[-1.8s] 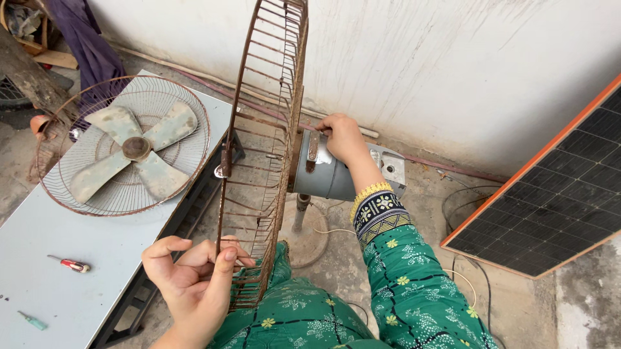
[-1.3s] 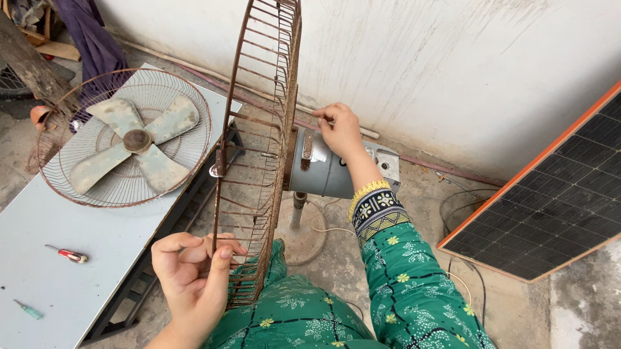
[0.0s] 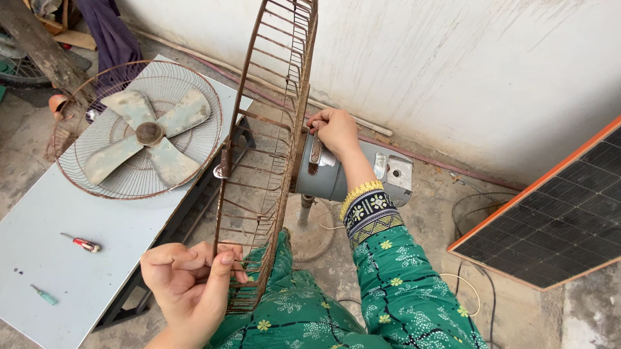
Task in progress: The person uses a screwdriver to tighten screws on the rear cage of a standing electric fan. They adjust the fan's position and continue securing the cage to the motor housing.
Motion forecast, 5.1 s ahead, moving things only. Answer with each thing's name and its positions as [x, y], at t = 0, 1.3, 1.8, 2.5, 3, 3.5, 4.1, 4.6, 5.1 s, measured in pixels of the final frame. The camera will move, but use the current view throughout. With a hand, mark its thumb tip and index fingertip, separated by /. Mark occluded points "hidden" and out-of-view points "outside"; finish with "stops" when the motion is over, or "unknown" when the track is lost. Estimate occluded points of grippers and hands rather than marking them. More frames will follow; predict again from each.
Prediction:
rusty rear fan cage: [266, 155] [260, 155] [258, 155] [257, 171] [252, 177] [258, 178] [259, 177] [264, 174] [263, 171]
left hand: [226, 257]/[189, 253] [215, 243]/[178, 241] [216, 238]/[178, 233] [222, 258]/[190, 248] [223, 264]/[192, 252] [228, 267]/[197, 255] [227, 269]/[197, 255] [230, 271]/[200, 256] [231, 270]/[203, 255]
right hand: [315, 124]/[310, 124] [317, 122]/[311, 121] [321, 123]/[314, 121] [322, 176]/[319, 168] [314, 200]/[314, 190] [307, 203]/[307, 198] [299, 202]/[301, 198] [300, 198]/[301, 195] [300, 196]/[303, 193]

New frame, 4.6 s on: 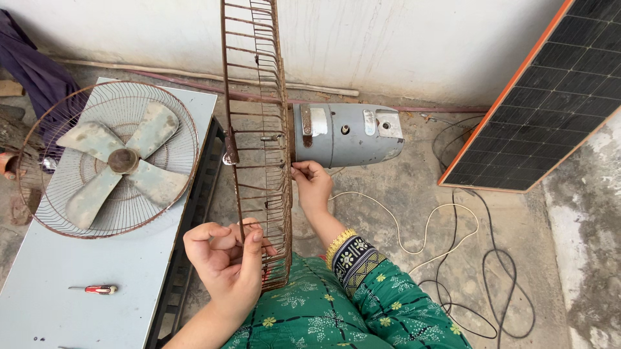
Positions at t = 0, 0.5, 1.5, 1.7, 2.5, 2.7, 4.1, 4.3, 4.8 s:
left hand: [256, 237]/[225, 229] [257, 236]/[227, 229] [259, 238]/[227, 232] [259, 239]/[227, 231] [260, 239]/[228, 231] [260, 239]/[229, 233] [260, 239]/[228, 234] [257, 236]/[216, 222] [253, 234]/[232, 210]
right hand: [293, 169]/[294, 166] [293, 167]/[294, 163] [295, 163]/[307, 155] [295, 163]/[304, 151] stops

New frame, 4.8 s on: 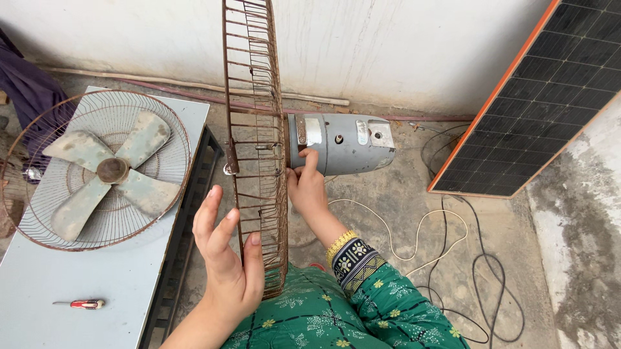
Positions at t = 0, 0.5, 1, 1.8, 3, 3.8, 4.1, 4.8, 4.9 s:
left hand: [252, 235]/[233, 210] [253, 236]/[231, 213] [252, 237]/[229, 216] [252, 237]/[227, 220] [250, 233]/[223, 217] [248, 232]/[224, 219] [247, 232]/[222, 218] [237, 228]/[205, 220] [235, 225]/[201, 219]
right hand: [289, 169]/[303, 154] [290, 172]/[300, 154] [285, 175]/[296, 152] [287, 178]/[291, 155] [286, 178]/[295, 158] [286, 178]/[292, 164] [287, 180]/[290, 162] [281, 178]/[284, 164] [281, 176]/[285, 163]

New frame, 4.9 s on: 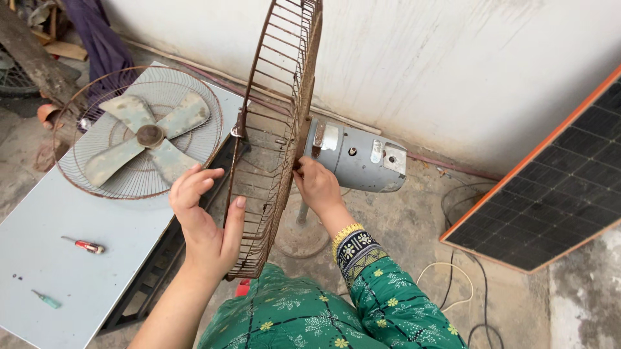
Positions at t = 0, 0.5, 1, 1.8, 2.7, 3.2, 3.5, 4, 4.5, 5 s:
red-handled screwdriver: [84, 245] [84, 245] [84, 245] [84, 245] [84, 245] [98, 187] [60, 176] outside outside outside
rusty rear fan cage: [278, 141] [257, 164] [352, 117] stops
left hand: [239, 197]/[210, 179] [223, 238]/[180, 221] outside outside [15, 261]/outside [33, 264]/[10, 268] [5, 264]/outside outside outside [72, 283]/[22, 240]
right hand: [295, 173]/[302, 161] [318, 163]/[345, 153] [79, 272]/[60, 245] [53, 258]/[25, 225] [151, 215]/[147, 196] [162, 200]/[156, 185] [135, 195]/[139, 177] [91, 190]/[109, 164] [11, 228]/[34, 194] [191, 245]/[243, 235]

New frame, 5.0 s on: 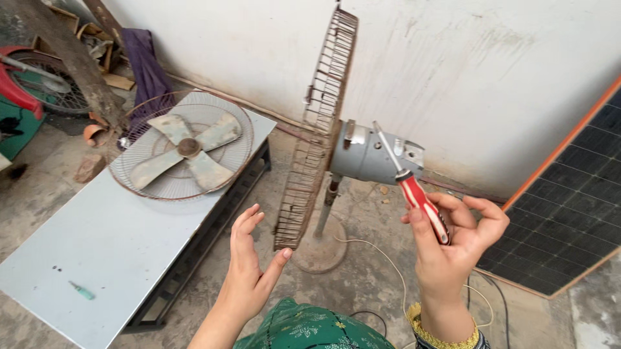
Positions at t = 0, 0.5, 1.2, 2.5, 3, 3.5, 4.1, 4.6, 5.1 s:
red-handled screwdriver: [411, 188] [390, 192] [339, 170] [332, 175] [331, 176] [331, 175] [330, 167] stops
rusty rear fan cage: [316, 134] [316, 134] [313, 119] [308, 120] stops
left hand: [287, 252]/[260, 214] [297, 208]/[270, 176] [303, 206]/[289, 168] [317, 186]/[310, 134] stops
right hand: [417, 212]/[465, 201] [383, 213]/[413, 195] [334, 191]/[352, 175] [322, 194]/[343, 184] [320, 193]/[341, 183] [320, 194]/[341, 182] [319, 196]/[335, 173] [317, 184]/[334, 168] [322, 177]/[334, 164]

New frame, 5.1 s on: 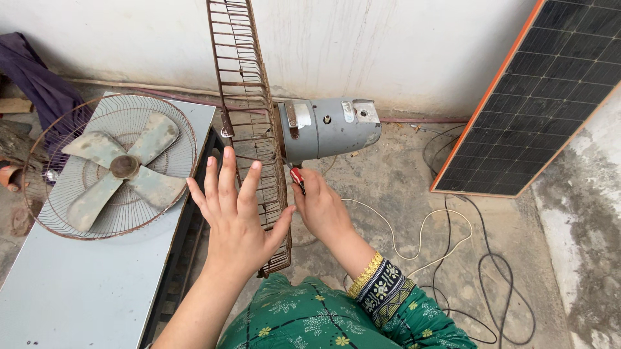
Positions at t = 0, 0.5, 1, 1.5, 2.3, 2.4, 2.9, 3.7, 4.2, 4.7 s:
right hand: [294, 187]/[302, 170] [295, 188]/[307, 168] [295, 195]/[299, 170] [289, 187]/[299, 166] [289, 195]/[292, 182] [289, 194]/[293, 181] [289, 195]/[292, 182] [292, 200]/[295, 176] [289, 192]/[299, 166] [289, 184]/[302, 159]

